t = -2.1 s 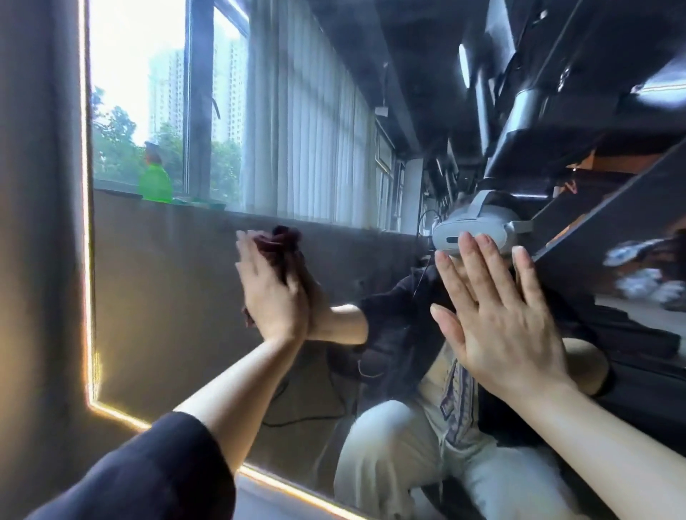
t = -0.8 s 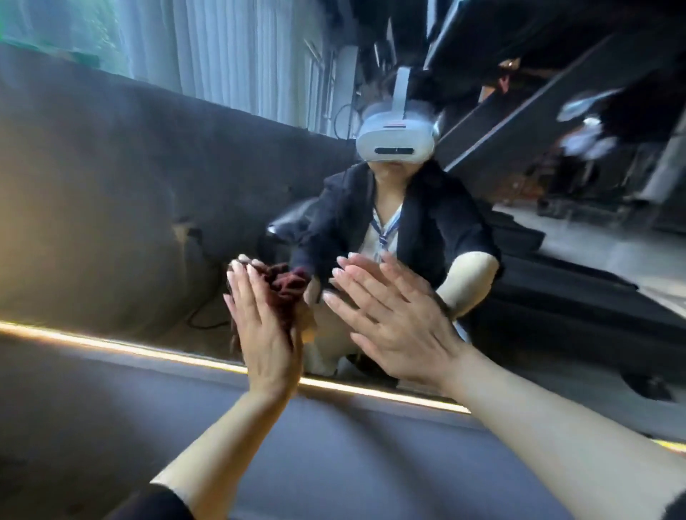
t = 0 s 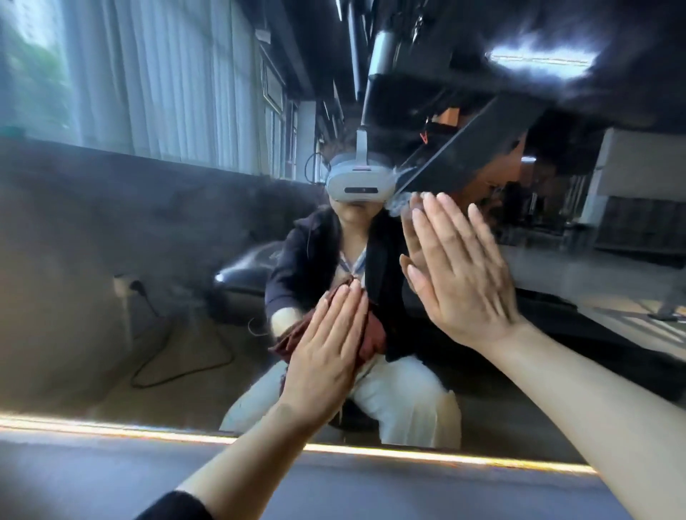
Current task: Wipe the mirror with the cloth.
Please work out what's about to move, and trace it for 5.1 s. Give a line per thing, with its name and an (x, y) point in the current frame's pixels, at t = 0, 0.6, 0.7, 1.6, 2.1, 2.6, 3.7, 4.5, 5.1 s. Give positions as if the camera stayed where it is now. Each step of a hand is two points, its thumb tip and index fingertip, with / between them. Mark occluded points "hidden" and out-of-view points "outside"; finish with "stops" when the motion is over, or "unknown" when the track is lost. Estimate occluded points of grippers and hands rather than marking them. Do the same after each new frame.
dark red cloth: (332, 327) (361, 283) (355, 260) (185, 338) (283, 160) (216, 44) (431, 211) (379, 176) (457, 204)
left hand: (355, 332)/(356, 287) (391, 292)/(396, 253) (364, 259)/(366, 230) (147, 377)/(146, 334) (168, 314)/(169, 275) (102, 272)/(83, 229) (358, 239)/(357, 187) (315, 216)/(319, 181) (350, 179)/(353, 136)
right hand: (416, 254)/(425, 202) (422, 259)/(426, 212) (381, 284)/(373, 238) (197, 360)/(181, 354) (289, 189)/(263, 166) (228, 100)/(197, 55) (443, 253)/(422, 216) (389, 215)/(365, 182) (461, 246)/(443, 209)

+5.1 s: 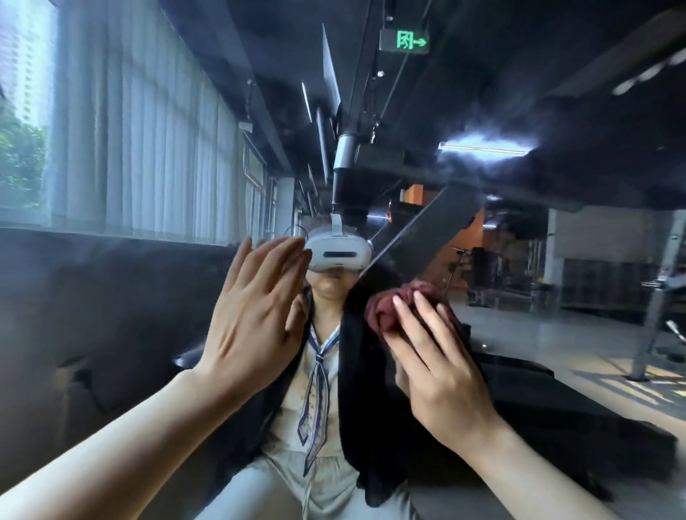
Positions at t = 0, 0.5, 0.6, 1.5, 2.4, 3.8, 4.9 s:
dark red cloth: (405, 308) (431, 282) (418, 260) (447, 256) (197, 168) (556, 137) (500, 258)
left hand: (296, 292)/(300, 250) (338, 269)/(339, 225) (339, 270)/(339, 226) (337, 268)/(335, 224) (146, 216)/(133, 167) (407, 233)/(413, 194) (407, 245)/(410, 192)
right hand: (414, 349)/(391, 315) (436, 323)/(421, 286) (417, 293)/(403, 260) (435, 281)/(430, 255) (172, 208)/(161, 172) (526, 166)/(545, 141) (487, 285)/(490, 253)

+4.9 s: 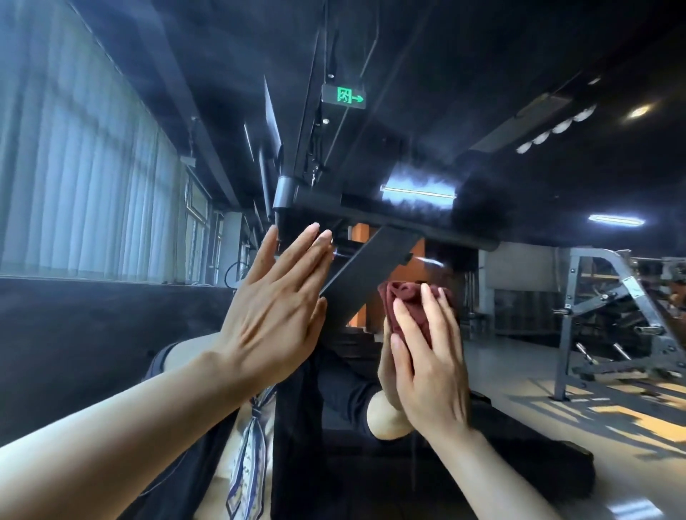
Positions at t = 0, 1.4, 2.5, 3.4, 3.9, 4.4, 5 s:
dark red cloth: (413, 302) (490, 325) (339, 155) (346, 67) (528, 126) (582, 193) (423, 166)
left hand: (322, 292)/(325, 240) (394, 395)/(400, 345) (298, 251)/(292, 211) (279, 199)/(289, 158) (443, 238)/(455, 205) (439, 258)/(433, 229) (398, 263)/(387, 230)
right hand: (402, 329)/(404, 297) (485, 345)/(478, 313) (338, 186)/(322, 155) (326, 84)/(328, 48) (510, 141)/(516, 115) (565, 202)/(572, 188) (416, 188)/(411, 158)

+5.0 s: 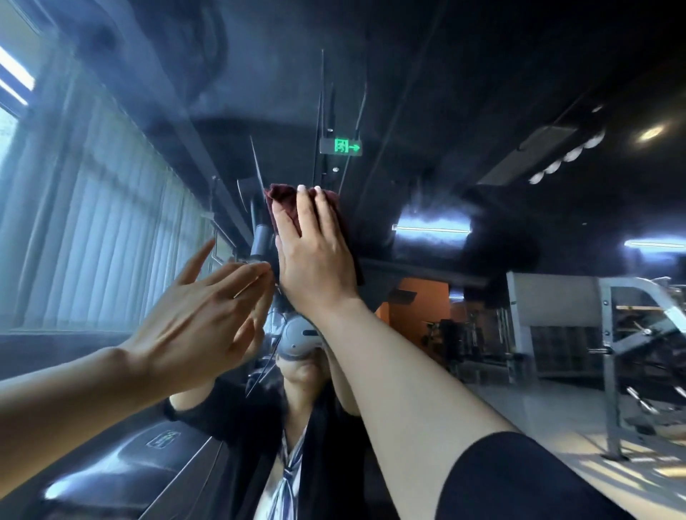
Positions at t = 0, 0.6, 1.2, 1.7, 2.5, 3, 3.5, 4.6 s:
dark red cloth: (300, 209) (482, 273) (332, 440) outside outside outside outside outside
left hand: (251, 315)/(258, 278) (316, 407)/(329, 357) outside/(259, 496) outside outside outside outside outside
right hand: (291, 232)/(289, 202) (466, 289)/(472, 262) (335, 473)/(310, 432) outside/(329, 519) outside outside/(273, 519) outside (257, 484)/(269, 418)

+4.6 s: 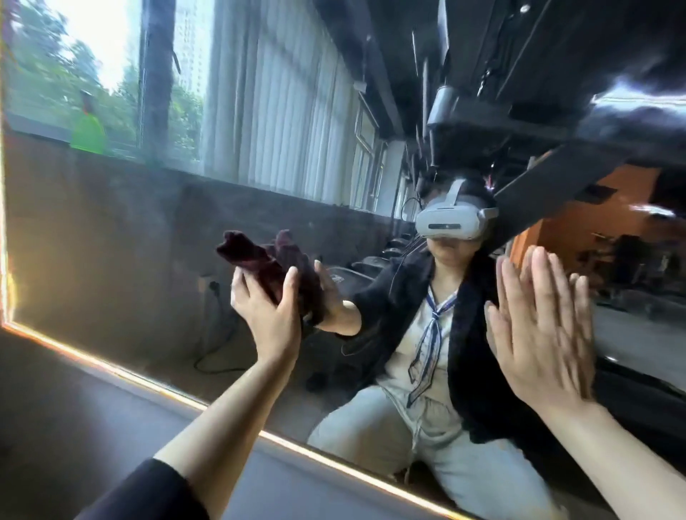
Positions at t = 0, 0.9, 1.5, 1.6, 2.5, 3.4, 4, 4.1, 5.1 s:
dark red cloth: (263, 268) (436, 217) (491, 202) (505, 191) outside outside outside outside outside
left hand: (292, 268)/(261, 257) (450, 250)/(445, 206) (506, 240)/(486, 191) (540, 223)/(489, 170) outside outside outside outside outside
right hand: (498, 303)/(518, 257) (492, 310)/(517, 264) outside outside outside outside outside outside outside

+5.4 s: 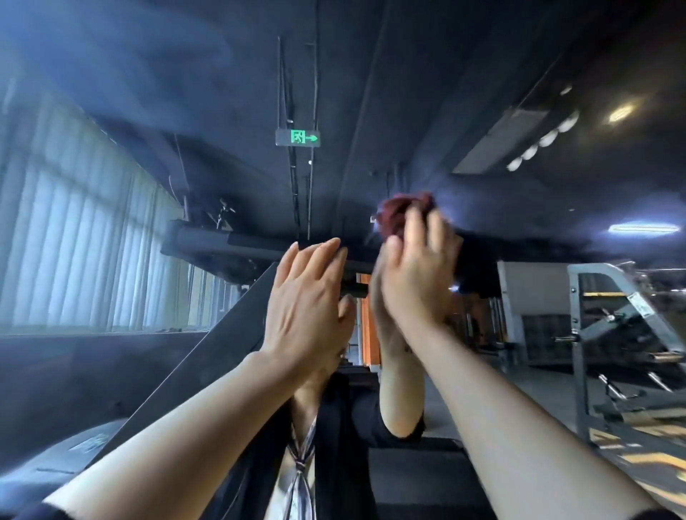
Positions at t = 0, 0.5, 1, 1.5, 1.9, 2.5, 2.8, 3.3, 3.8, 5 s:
dark red cloth: (407, 218) (390, 189) (345, 173) (137, 146) (89, 124) (317, 96) (502, 161) (319, 195) (345, 317) outside
left hand: (343, 296)/(337, 257) (318, 278)/(312, 244) (171, 269)/(160, 241) (91, 257)/(86, 235) (47, 207)/(36, 186) (212, 215)/(215, 191) (371, 272)/(367, 231) (322, 280)/(306, 234) (312, 401)/(309, 331) outside
right hand: (401, 238)/(416, 213) (373, 207)/(392, 174) (329, 195)/(340, 168) (145, 169)/(120, 129) (60, 141)/(68, 108) (309, 114)/(308, 77) (489, 178)/(496, 149) (317, 226)/(302, 191) (352, 350)/(331, 311) outside

